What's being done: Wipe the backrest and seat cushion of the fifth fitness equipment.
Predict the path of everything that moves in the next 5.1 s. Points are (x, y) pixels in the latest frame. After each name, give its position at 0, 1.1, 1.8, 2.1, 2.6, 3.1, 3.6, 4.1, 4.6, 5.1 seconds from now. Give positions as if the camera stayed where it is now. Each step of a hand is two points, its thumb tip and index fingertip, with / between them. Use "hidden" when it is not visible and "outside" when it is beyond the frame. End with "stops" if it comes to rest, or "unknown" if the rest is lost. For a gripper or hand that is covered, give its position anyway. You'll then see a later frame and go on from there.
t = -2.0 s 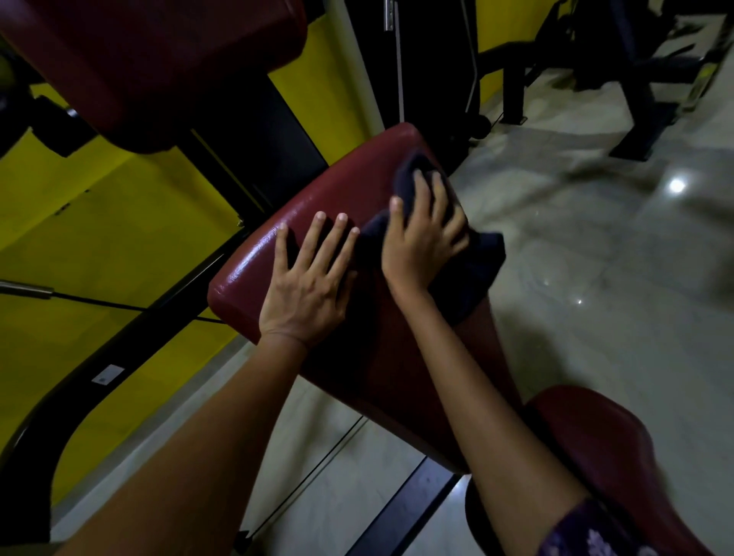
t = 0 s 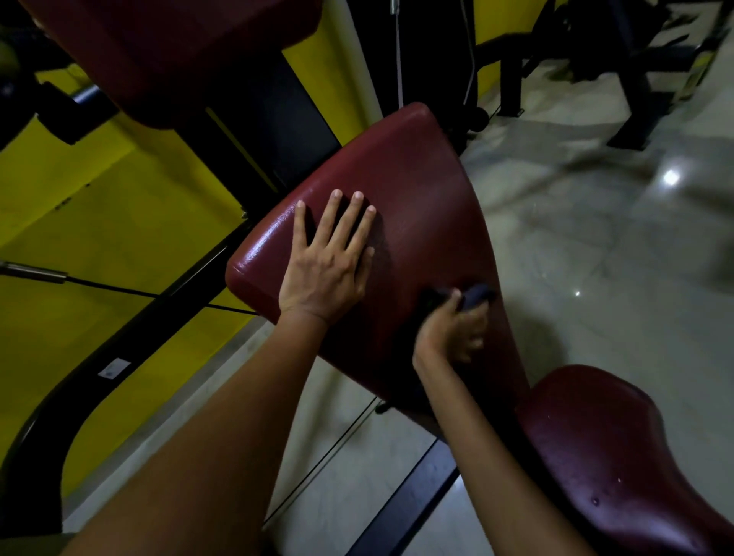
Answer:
dark navy cleaning cloth: (445, 312) (475, 402) (477, 357) (483, 366) (495, 339) (495, 273) (469, 197) (506, 309) (451, 134) (428, 130)
left hand: (366, 246)/(361, 207) (434, 319)/(438, 265) (433, 321)/(439, 267) (435, 319)/(443, 266) (435, 318)/(440, 266) (430, 316)/(435, 266) (416, 196)/(373, 156) (415, 199)/(372, 162) (412, 200)/(366, 168) (376, 228)/(315, 225)
right hand: (451, 281)/(482, 289) (493, 386)/(510, 395) (493, 329)/(510, 332) (503, 342)/(516, 347) (502, 299)/(508, 296) (488, 229)/(483, 230) (462, 156)/(458, 152) (494, 266)/(488, 270) (397, 111)/(395, 113) (400, 154)/(366, 132)

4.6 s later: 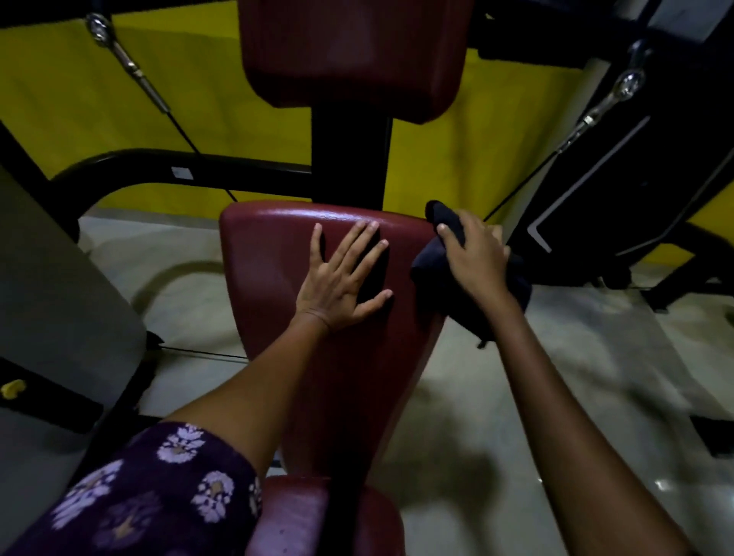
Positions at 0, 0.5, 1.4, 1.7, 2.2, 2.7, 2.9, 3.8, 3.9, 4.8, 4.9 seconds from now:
dark navy cleaning cloth: (468, 273) (442, 255) (319, 221) (322, 238) (302, 265) (305, 274) (318, 303) (296, 320) (286, 311) (259, 265) (267, 286)
left hand: (387, 284)/(379, 233) (337, 276)/(303, 234) (281, 278)/(244, 246) (289, 319)/(232, 294) (313, 363)/(241, 348) (314, 378)/(244, 362) (322, 390)/(248, 371) (310, 422)/(257, 395) (308, 420)/(257, 395) (299, 418)/(247, 397) (301, 419)/(251, 396)
right hand: (444, 219)/(451, 217) (405, 249)/(404, 211) (262, 220)/(264, 180) (283, 271)/(253, 234) (258, 301)/(226, 275) (260, 303)/(232, 272) (272, 330)/(243, 308) (261, 347)/(231, 323) (257, 343)/(227, 315) (211, 291)/(224, 258) (217, 313)/(230, 283)

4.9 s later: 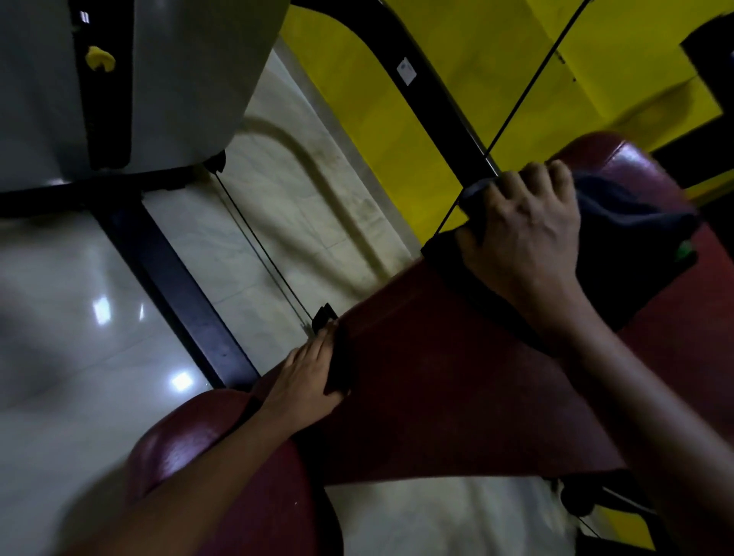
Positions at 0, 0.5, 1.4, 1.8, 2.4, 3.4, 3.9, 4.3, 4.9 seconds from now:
dark navy cleaning cloth: (562, 250) (469, 304) (394, 405) (363, 483) outside outside outside (304, 534) (282, 483)
left hand: (353, 383)/(333, 313) (341, 397)/(324, 327) (231, 398)/(226, 378) (225, 397)/(220, 375) outside outside outside outside outside
right hand: (468, 217)/(502, 204) (397, 303)/(417, 267) (368, 414)/(341, 372) unknown

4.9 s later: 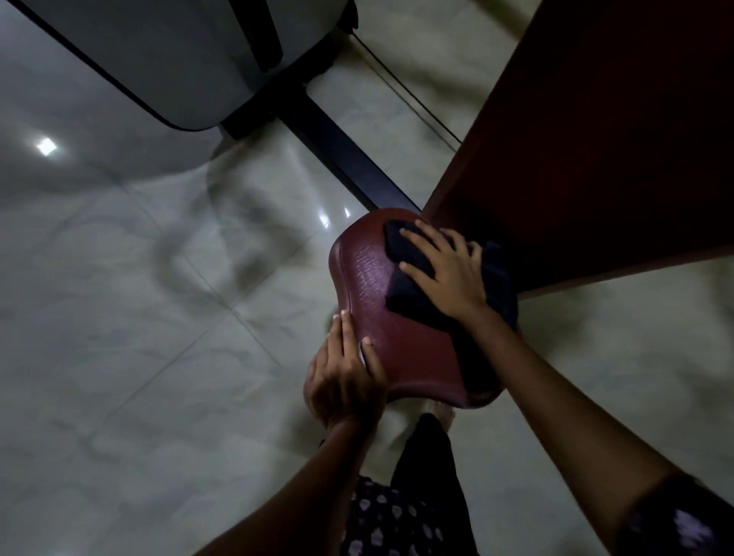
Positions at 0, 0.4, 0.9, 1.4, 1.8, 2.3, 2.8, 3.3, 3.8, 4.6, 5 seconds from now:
dark navy cleaning cloth: (450, 275) (446, 300) (435, 294) (393, 265) (454, 273) (422, 236) (413, 236) (458, 272) (462, 298) (484, 382) (443, 392)
left hand: (362, 341)/(346, 319) (359, 344)/(342, 320) (357, 344)/(340, 321) (358, 344)/(338, 320) (358, 344)/(339, 320) (359, 343)/(340, 320) (358, 341)/(339, 319) (360, 343)/(342, 320) (369, 340)/(350, 314) (370, 336)/(349, 309) (382, 348)/(374, 306)
right hand: (399, 259)/(401, 227) (407, 308)/(388, 273) (396, 317)/(376, 283) (340, 278)/(328, 252) (411, 262)/(417, 232) (373, 216)/(375, 192) (365, 235)/(361, 205) (414, 262)/(419, 229) (424, 278)/(432, 247) (516, 357)/(533, 354) (459, 367)/(486, 366)

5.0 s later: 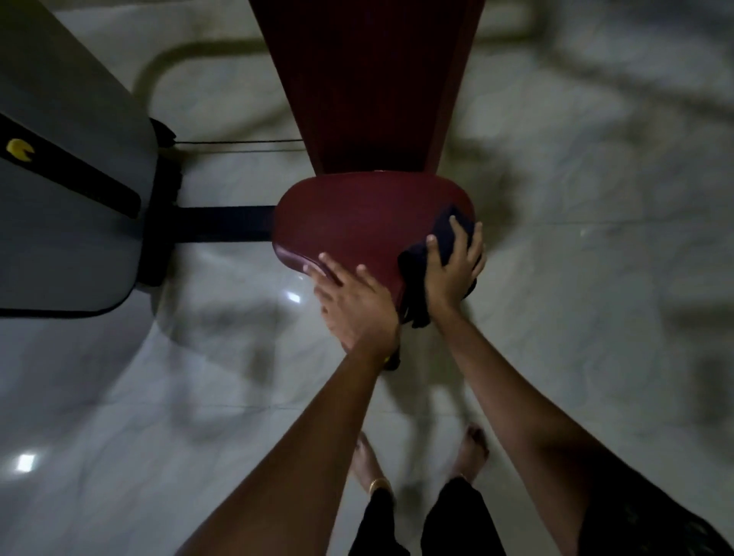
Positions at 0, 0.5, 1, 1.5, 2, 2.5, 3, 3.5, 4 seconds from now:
dark navy cleaning cloth: (436, 266) (383, 323) (401, 309) (429, 278) (394, 320) (370, 347) (361, 283) (343, 260) (341, 260)
left hand: (360, 268)/(330, 250) (361, 240)/(344, 216) (362, 239)/(347, 216) (364, 239)/(349, 215) (364, 241)/(348, 216) (326, 229)/(324, 196) (315, 231)/(322, 197) (305, 214)/(320, 196) (297, 208)/(318, 198)
right hand: (426, 235)/(446, 222) (384, 291)/(411, 266) (406, 286)/(438, 272) (432, 252)/(474, 261) (403, 284)/(430, 268) (340, 333)/(359, 304) (324, 311)/(307, 274) (324, 292)/(305, 276) (319, 294)/(303, 277)

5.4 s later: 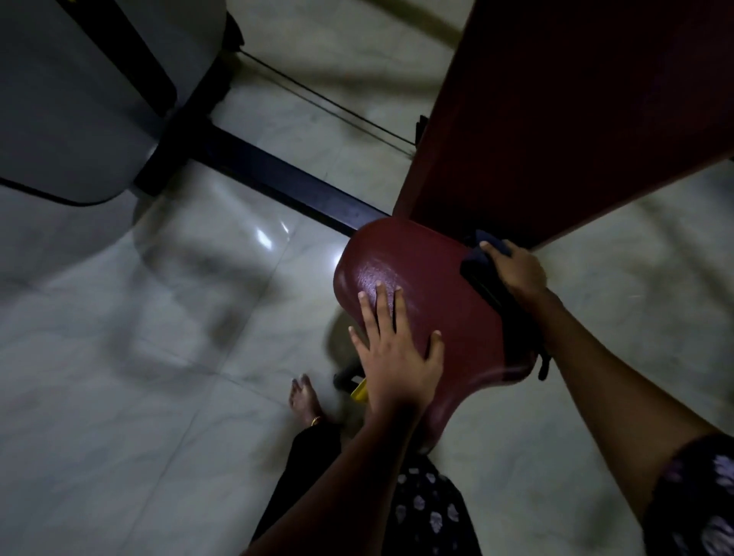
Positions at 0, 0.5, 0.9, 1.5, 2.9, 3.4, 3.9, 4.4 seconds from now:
dark navy cleaning cloth: (502, 292) (359, 239) (347, 251) (361, 244) (516, 329) (510, 340) (458, 466) outside
left hand: (437, 329)/(397, 286) (433, 328)/(393, 288) (440, 366)/(404, 330) (436, 372)/(405, 334) (438, 374)/(413, 335) (431, 368)/(415, 329) (407, 415)/(413, 394) outside
right hand: (475, 236)/(480, 244) (322, 268)/(325, 261) (314, 300)/(320, 292) (321, 267)/(318, 256) (482, 306)/(501, 286) (478, 309)/(499, 300) (451, 436)/(460, 436) outside

